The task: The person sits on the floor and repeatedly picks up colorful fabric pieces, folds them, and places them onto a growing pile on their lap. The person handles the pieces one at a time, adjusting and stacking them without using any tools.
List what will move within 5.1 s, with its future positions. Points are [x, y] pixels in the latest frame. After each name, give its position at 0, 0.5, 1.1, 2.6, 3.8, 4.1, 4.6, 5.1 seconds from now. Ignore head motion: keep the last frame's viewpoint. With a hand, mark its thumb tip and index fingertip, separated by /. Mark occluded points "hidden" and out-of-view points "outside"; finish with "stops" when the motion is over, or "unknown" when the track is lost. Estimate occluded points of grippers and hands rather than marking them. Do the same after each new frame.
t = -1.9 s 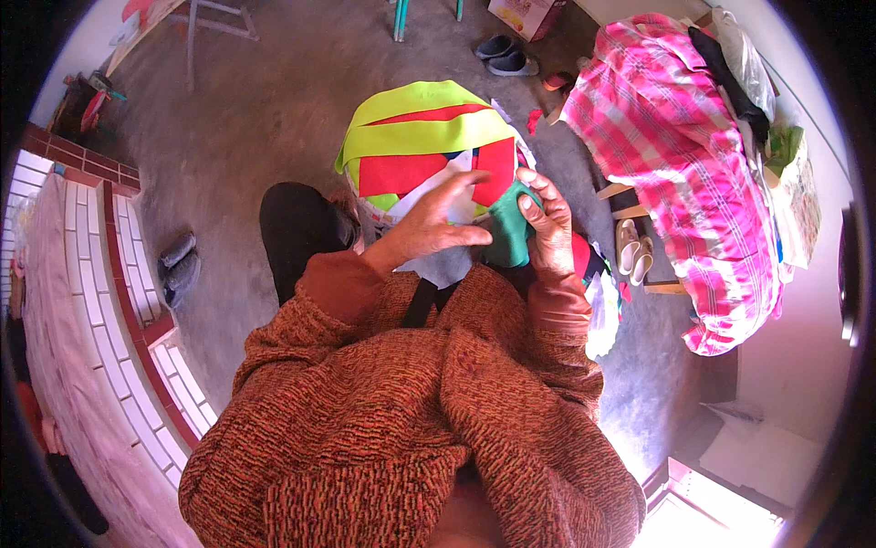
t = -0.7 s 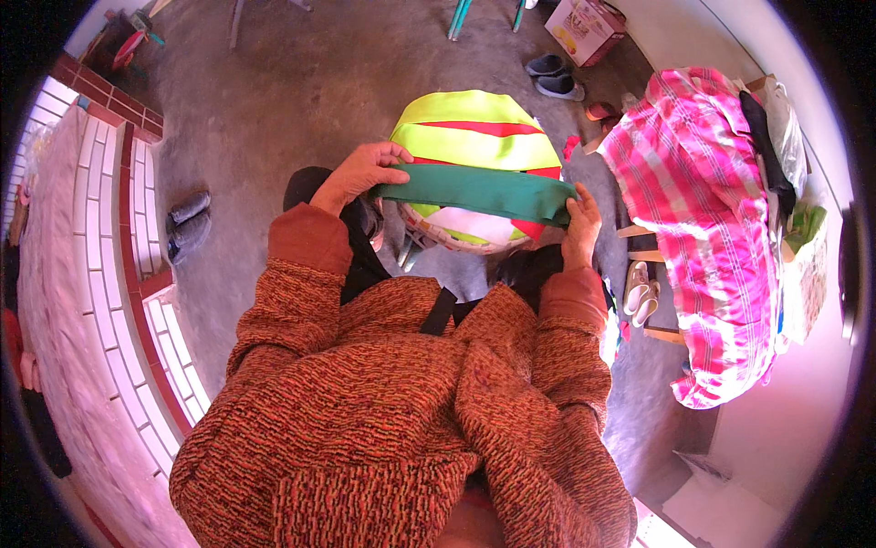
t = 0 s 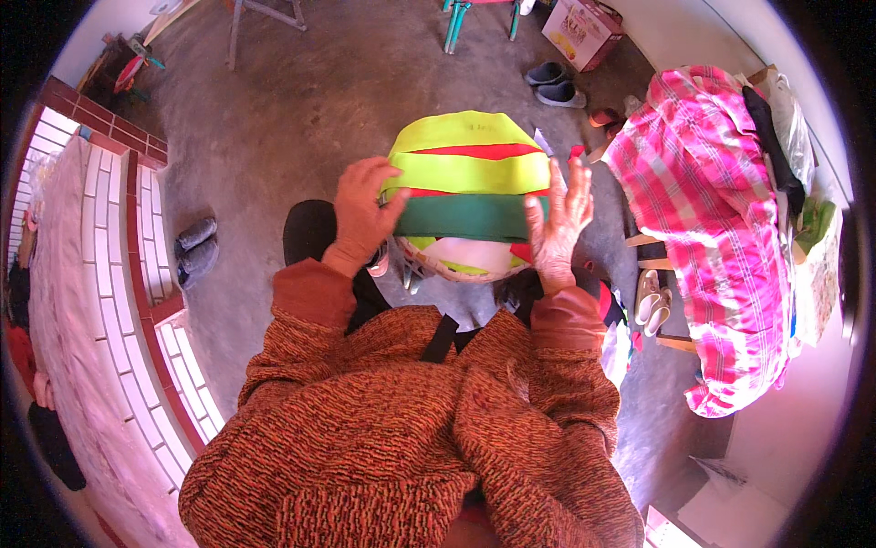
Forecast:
pale gray triangular fabric piece: [616, 352] [616, 352] [616, 352] [591, 358] [587, 131] [530, 166] [534, 177] [534, 177]
left hand: [404, 192]/[396, 170] [457, 237]/[457, 195] [445, 230]/[448, 190] [506, 235]/[516, 195] [526, 243]/[528, 202] [523, 243]/[525, 206] [516, 246]/[523, 206] [497, 237]/[519, 194]
right hand: [523, 197]/[556, 162] [486, 218]/[506, 178] [478, 211]/[501, 174] [576, 376]/[573, 368] [591, 158]/[586, 156] [545, 194]/[552, 180] [551, 213]/[587, 182] [500, 221]/[514, 194]

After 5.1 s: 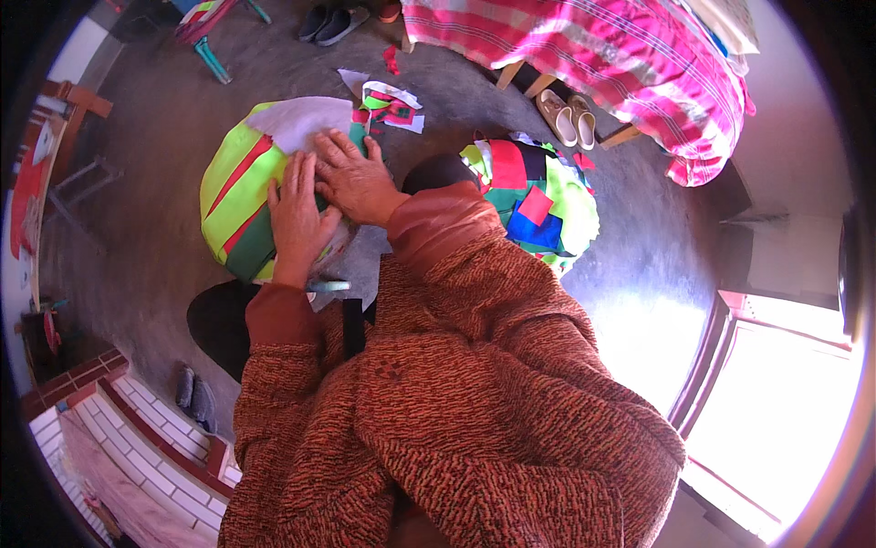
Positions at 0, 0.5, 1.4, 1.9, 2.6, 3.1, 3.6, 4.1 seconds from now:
larger red fabric piece: [506, 163] [506, 163] [504, 171] [491, 193] [387, 186] [306, 212] [269, 145] [276, 152]
left hand: [331, 202]/[310, 155] [325, 204]/[314, 158] [326, 209]/[311, 162] [328, 207]/[313, 161] [355, 217]/[375, 198] [301, 212]/[295, 192] [260, 162]/[244, 143] [264, 171]/[252, 147]
right hand: [322, 188]/[314, 155] [403, 145]/[398, 122] [512, 187]/[528, 182] [481, 214]/[483, 217] [414, 207]/[400, 190] [389, 233]/[387, 231] [388, 223]/[383, 225] [386, 222]/[379, 226]

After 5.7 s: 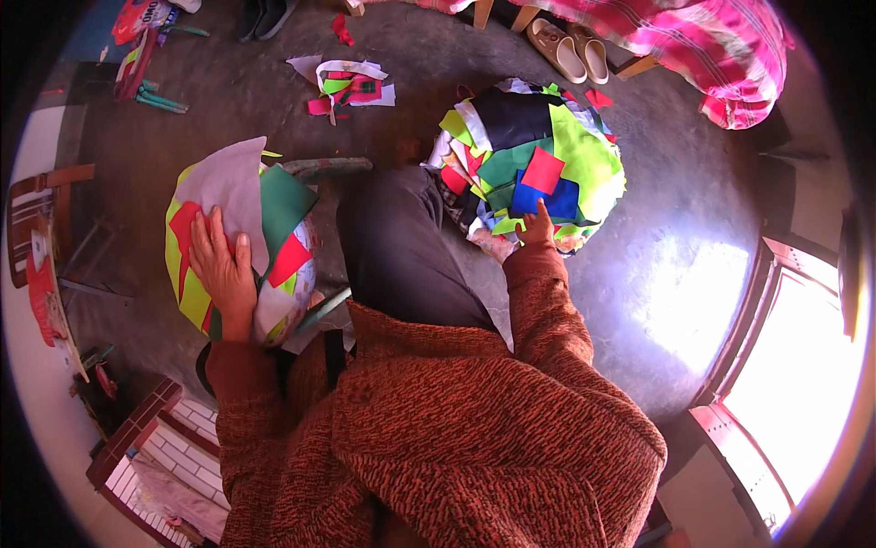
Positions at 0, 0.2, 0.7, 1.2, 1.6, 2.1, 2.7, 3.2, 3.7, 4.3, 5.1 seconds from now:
small red fabric square: [542, 171] [542, 171] [542, 169] [541, 166] [546, 172] [555, 164] [281, 317] [301, 349] [312, 325] [315, 315] [325, 301]
royal blue fabric piece: [547, 199] [547, 199] [551, 192] [547, 186] [550, 192] [551, 218] [195, 496] [219, 494] [253, 485] [252, 481] [250, 469]
tapered dark green fabric piece: [509, 167] [509, 167] [509, 167] [509, 167] [515, 171] [519, 195] [300, 323] [219, 329] [214, 362] [157, 484] [176, 390]
left hand: [243, 235]/[217, 208] [242, 237]/[216, 210] [240, 239]/[215, 212] [241, 241]/[216, 213] [244, 240]/[217, 213] [254, 224]/[223, 201] [272, 319]/[316, 294] [260, 316]/[261, 280] [245, 321]/[235, 317] [187, 384]/[142, 374] [192, 283]/[148, 290]
right hand: [542, 200]/[533, 203] [540, 189]/[535, 196] [547, 193]/[540, 201] [541, 178]/[537, 190] [561, 183]/[564, 193] [591, 161]/[585, 148] [359, 264]/[337, 208] [346, 298]/[327, 265] [353, 278]/[341, 257] [351, 273]/[341, 252] [355, 268]/[344, 244]

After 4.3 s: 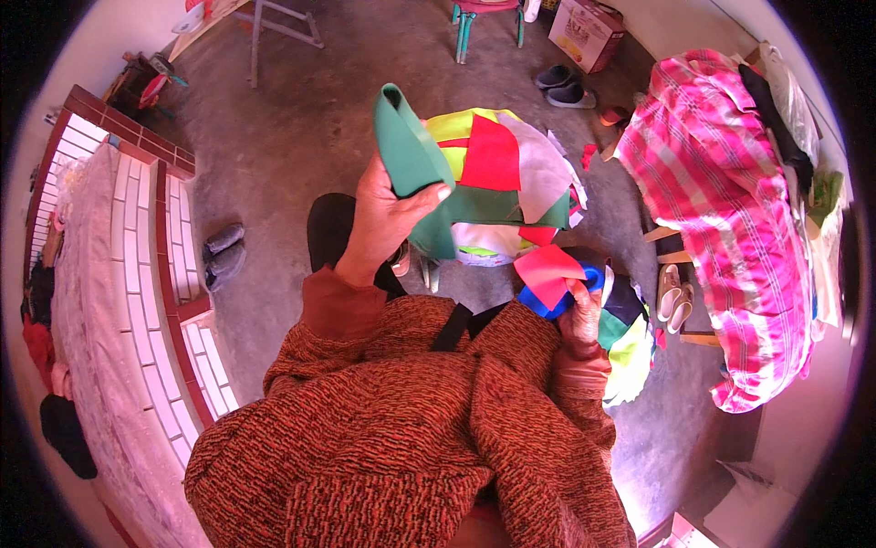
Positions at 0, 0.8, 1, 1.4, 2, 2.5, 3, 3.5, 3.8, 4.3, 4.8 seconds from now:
small red fabric square: [549, 274] [546, 275] [544, 275] [543, 267] [533, 273] [509, 220] [483, 224] [484, 242] stops
royal blue fabric piece: [558, 295] [562, 292] [562, 291] [561, 289] [565, 278] [547, 277] [551, 275] [554, 268] [548, 269] [536, 223] [527, 220]
tapered dark green fabric piece: [413, 167] [441, 179] [438, 169] stops
left hand: [445, 188]/[422, 128] [439, 153]/[421, 109] [460, 184]/[450, 148] [464, 201]/[456, 168] [532, 278]/[534, 267] [502, 224]/[504, 202] [473, 227]/[467, 193] [518, 270]/[518, 243] [533, 282]/[537, 257] [520, 213]/[531, 190] [506, 196]/[503, 172]
right hand: [573, 279]/[574, 266] [570, 280]/[572, 264] [570, 279]/[572, 262] [569, 272]/[568, 258] [558, 280]/[560, 265] [562, 270]/[560, 260] [563, 269]/[561, 258] [560, 274]/[560, 253] [551, 280]/[552, 254] [551, 269]/[557, 238] [554, 266]/[563, 240]

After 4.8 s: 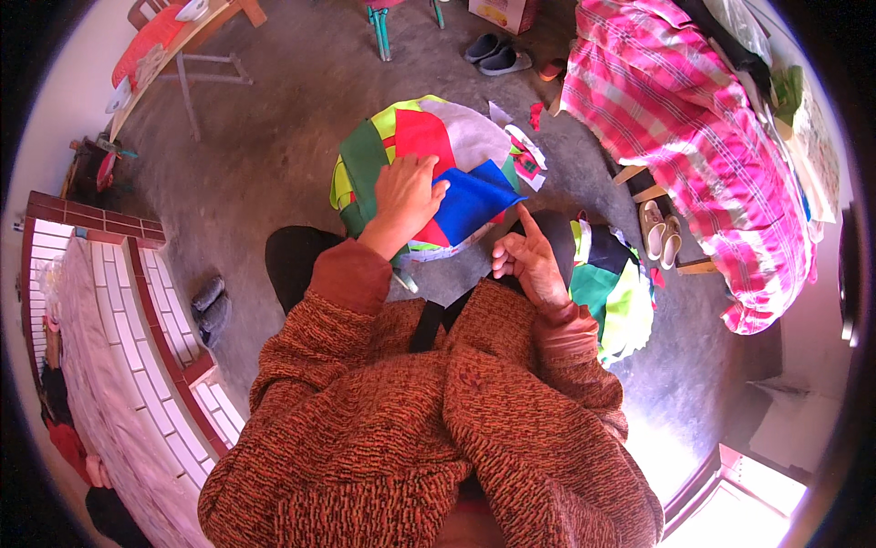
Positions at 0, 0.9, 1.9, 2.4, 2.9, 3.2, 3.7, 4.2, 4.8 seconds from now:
neon yellow fabric piece: [626, 315] [626, 315] [626, 315] [631, 306] [631, 297] [609, 291] [608, 295] [606, 294] [581, 298]
wide green fabric piece: [593, 292] [593, 292] [593, 292] [593, 292] [593, 292] [593, 292] [588, 272] [596, 280] [608, 306]
left hand: [446, 182]/[437, 159] [480, 162]/[485, 133] [483, 182]/[491, 157] [485, 182]/[486, 156] [484, 183]/[487, 156] [484, 182]/[487, 157] [487, 181]/[490, 157] [483, 187]/[493, 162] [489, 189]/[497, 163]
right hand: [512, 239]/[519, 209] [526, 241]/[517, 208] [594, 306]/[609, 306] [597, 306]/[605, 309] [603, 301]/[605, 303] [562, 305]/[592, 290] [573, 301]/[585, 294] [587, 303]/[595, 297] [618, 309]/[624, 310]

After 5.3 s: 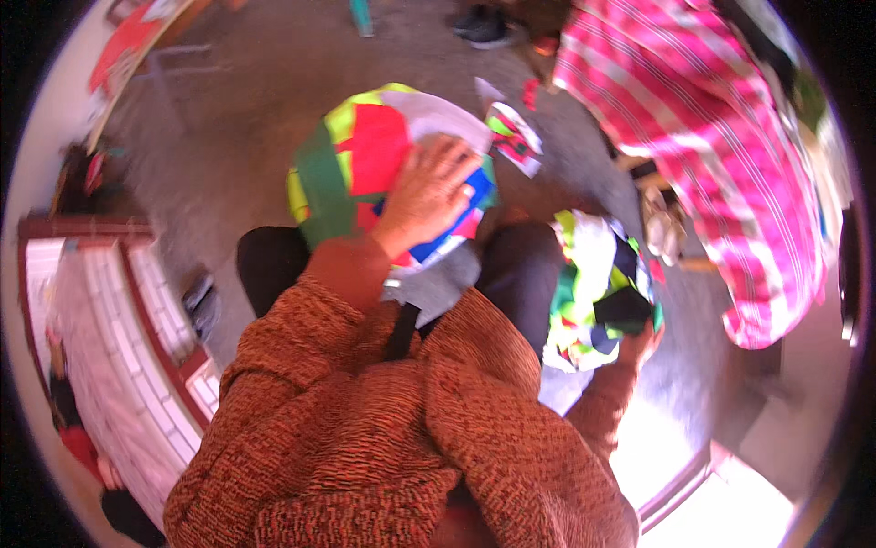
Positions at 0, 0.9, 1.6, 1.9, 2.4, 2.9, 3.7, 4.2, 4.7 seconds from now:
neon yellow fabric piece: [589, 295] [495, 347] [509, 342] [511, 343] [507, 347] [504, 344] [511, 336] [515, 331] [516, 329]
wide green fabric piece: [623, 310] [536, 313] [504, 299] [501, 293] [493, 298] [512, 295] [529, 285] [528, 314] [501, 321]
long navy fabric piece: [619, 318] [529, 309] [474, 273] [468, 284] [457, 263] [463, 277] [458, 295] [403, 294] [369, 20]
left hand: [466, 189]/[474, 158] [499, 310]/[511, 243] [371, 227]/[380, 201] [345, 215]/[342, 185] [355, 239]/[366, 197] [360, 225]/[353, 214] [347, 267]/[331, 266] [341, 100]/[331, 104] outside
right hand: [645, 314]/[656, 303] [559, 273]/[529, 251] [536, 261]/[523, 244] [540, 263]/[526, 248] [532, 258]/[522, 244] [545, 252]/[533, 251] [548, 253]/[540, 255] [553, 254]/[545, 258] [555, 257]/[545, 255]

